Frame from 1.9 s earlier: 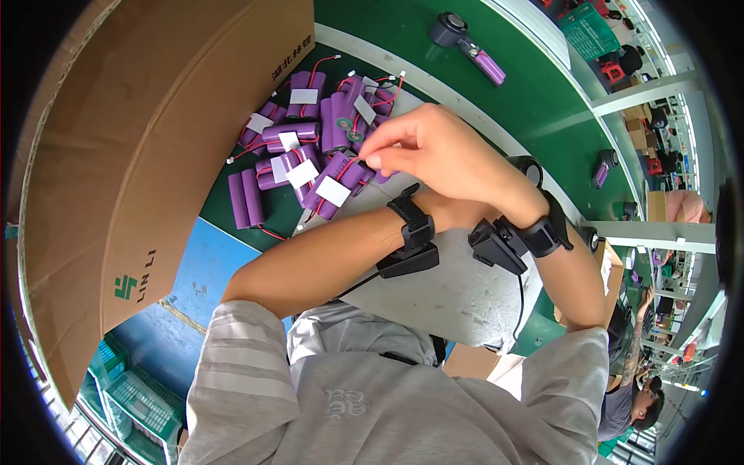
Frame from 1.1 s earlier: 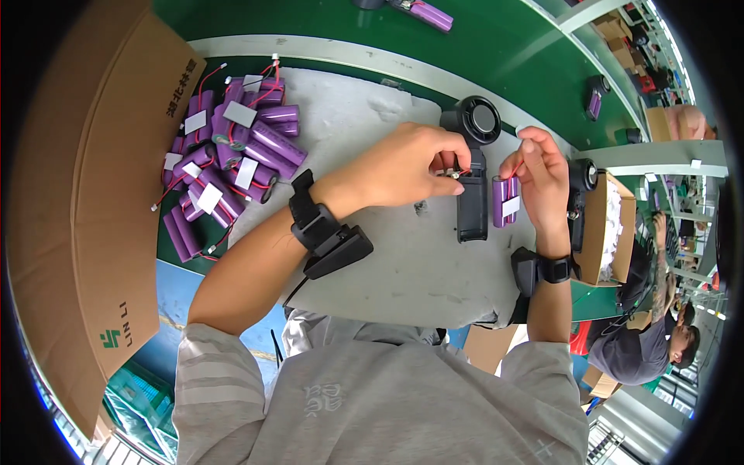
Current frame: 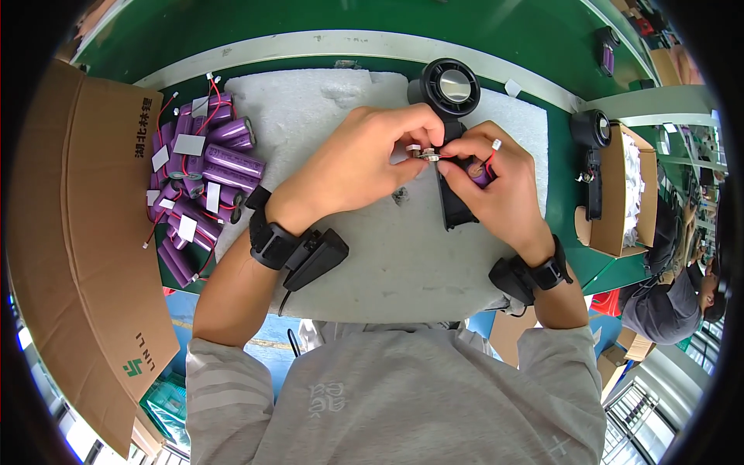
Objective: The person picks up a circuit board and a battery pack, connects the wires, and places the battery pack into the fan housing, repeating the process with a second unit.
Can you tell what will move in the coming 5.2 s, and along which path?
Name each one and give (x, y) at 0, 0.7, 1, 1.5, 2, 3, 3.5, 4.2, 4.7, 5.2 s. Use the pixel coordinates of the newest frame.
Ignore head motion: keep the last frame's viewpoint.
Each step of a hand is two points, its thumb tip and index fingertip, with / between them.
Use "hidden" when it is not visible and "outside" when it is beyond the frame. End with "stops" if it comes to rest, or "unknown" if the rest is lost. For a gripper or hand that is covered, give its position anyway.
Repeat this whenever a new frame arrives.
purple battery pack: (480, 173) (473, 178) (472, 184) (473, 179) (475, 173) (466, 200) stops
small green circuit board: (423, 153) (426, 159) (423, 162) hidden hidden (420, 149) (429, 146) (435, 146) (446, 138) (445, 139)
left hand: (422, 164)/(438, 144) (410, 165)/(434, 153) (401, 163)/(428, 154) (452, 168)/(435, 156) (445, 148)/(418, 162) (412, 172)/(435, 149) (410, 169)/(432, 145) (416, 159)/(455, 132) (424, 155)/(444, 122) (424, 152)/(438, 128)
right hand: (445, 166)/(449, 149) (445, 175)/(447, 167) (446, 178)/(447, 167) (432, 178)/(445, 160) (440, 169)/(447, 149) (440, 180)/(441, 174) (442, 174)/(442, 170) (445, 168)/(447, 162) (448, 158)/(456, 130) (446, 155)/(458, 129)

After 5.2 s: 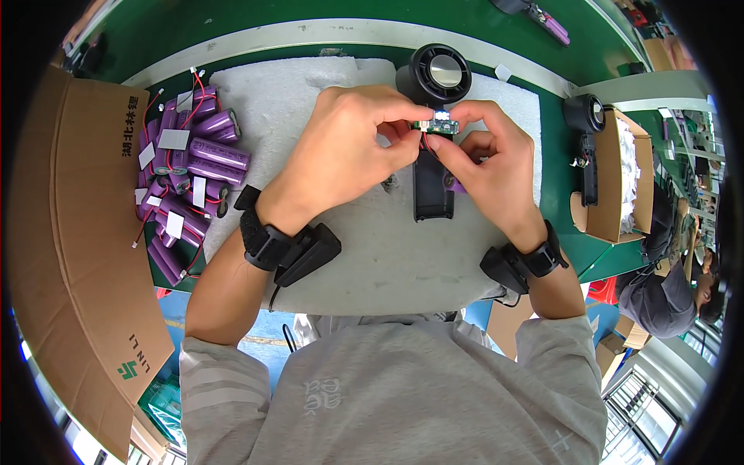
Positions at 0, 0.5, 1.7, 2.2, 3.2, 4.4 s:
left hand: (413, 138)/(426, 113) (407, 137)/(427, 118) (417, 151)/(430, 116) (421, 153)/(427, 124) (413, 150)/(412, 127) (410, 136)/(426, 119)

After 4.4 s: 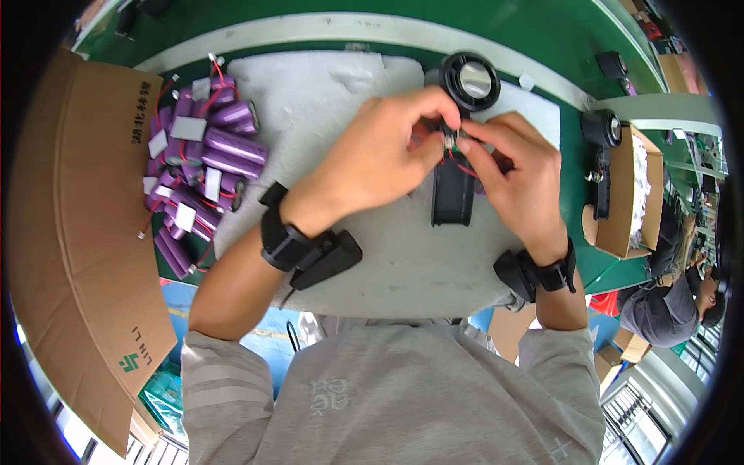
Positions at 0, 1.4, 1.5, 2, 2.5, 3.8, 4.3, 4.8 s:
purple battery pack: (480, 184) (488, 154) (489, 154) (488, 154) (486, 154) (500, 152) (493, 153) (507, 198)
black handheld fan housing: (457, 142) (443, 121) (444, 120) (445, 121) stops
small green circuit board: (452, 137) (443, 124) (443, 125) (444, 124) (443, 124) (446, 124) stops
white adhesive backing paper: hidden (498, 149) (498, 149) (497, 148) (497, 148) (557, 106) hidden hidden
right hand: (465, 142)/(468, 124) (501, 168)/(505, 158) (503, 167)/(507, 160) (507, 162)/(509, 154) (504, 168)/(507, 165) (575, 120)/(566, 125) (484, 170)/(478, 130) (505, 204)/(477, 131)

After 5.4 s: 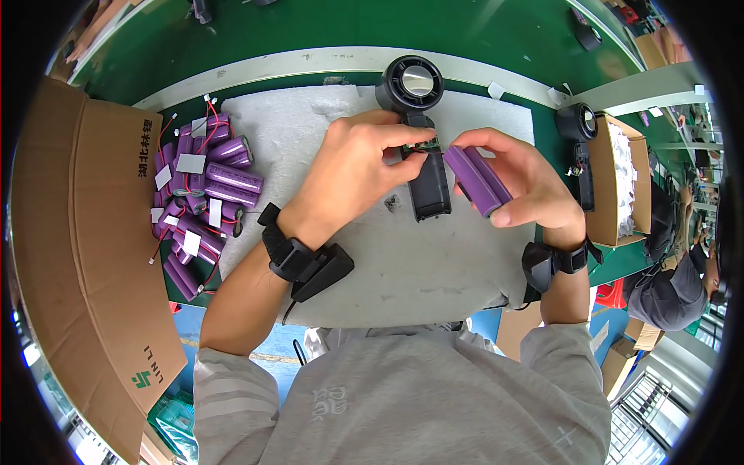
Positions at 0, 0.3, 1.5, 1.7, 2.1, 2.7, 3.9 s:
purple battery pack: (477, 180) (456, 195) (427, 186) (426, 185) (424, 182) (420, 180) (423, 206)
black handheld fan housing: (422, 139) (420, 139) (415, 136) (412, 133) (407, 130) (410, 134) (409, 158)
small green circuit board: (423, 144) (423, 143) (420, 146) (421, 146) (420, 144) (421, 147) (435, 166)
left hand: (414, 159)/(428, 133) (414, 158)/(427, 132) (407, 152)/(426, 133) (406, 153)/(424, 133) (407, 153)/(425, 133) (417, 183)/(426, 137) (432, 197)/(446, 160)
right hand: (495, 230)/(448, 146) (471, 237)/(438, 155) (440, 221)/(430, 181) (440, 219)/(441, 193) (438, 218)/(450, 199) (441, 218)/(451, 170) (448, 232)/(445, 186)

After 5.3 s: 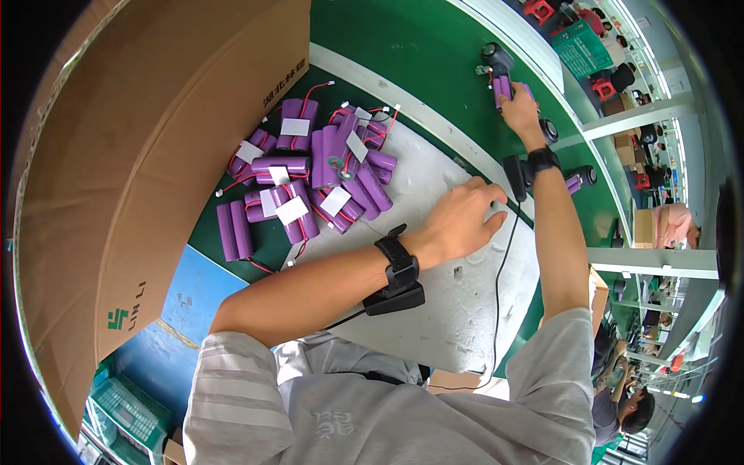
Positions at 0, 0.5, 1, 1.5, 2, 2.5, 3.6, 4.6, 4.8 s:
black fan housing with purple battery: (500, 74) (504, 208) (490, 261) stops
small green circuit board: (482, 70) (489, 196) (465, 255) (471, 250) (474, 251) (474, 252) (478, 249) (479, 245) (476, 243)
left hand: (500, 217)/(497, 203) (496, 181)/(471, 158) (491, 251)/(496, 211) (483, 254)/(497, 213) (483, 258)/(479, 253) (486, 261)/(481, 252) (474, 265)/(479, 248) stops
right hand: (496, 91)/(511, 82) (518, 235)/(512, 207) (482, 285)/(500, 261) (478, 274)/(485, 268) (483, 276)/(488, 272) (474, 272)/(487, 271) (474, 265)/(484, 258) (470, 265)/(477, 262) (473, 271)/(477, 264)

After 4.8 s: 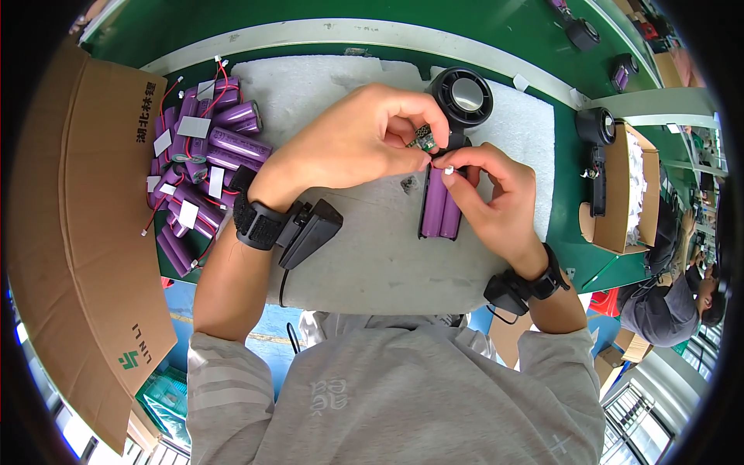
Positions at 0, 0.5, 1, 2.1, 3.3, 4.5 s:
small green circuit board: (423, 139) (422, 137) (429, 140) (442, 145) (453, 145) (459, 151)
left hand: (429, 164)/(438, 150) (431, 160)/(426, 147) (437, 164)/(435, 144) (437, 171)/(447, 140) (428, 165)/(464, 137) (434, 158)/(451, 142)
right hand: (447, 176)/(448, 165) (449, 175)/(452, 165) (450, 172)/(451, 160) (447, 169)/(453, 163) (460, 166)/(466, 146) (448, 162)/(467, 136)

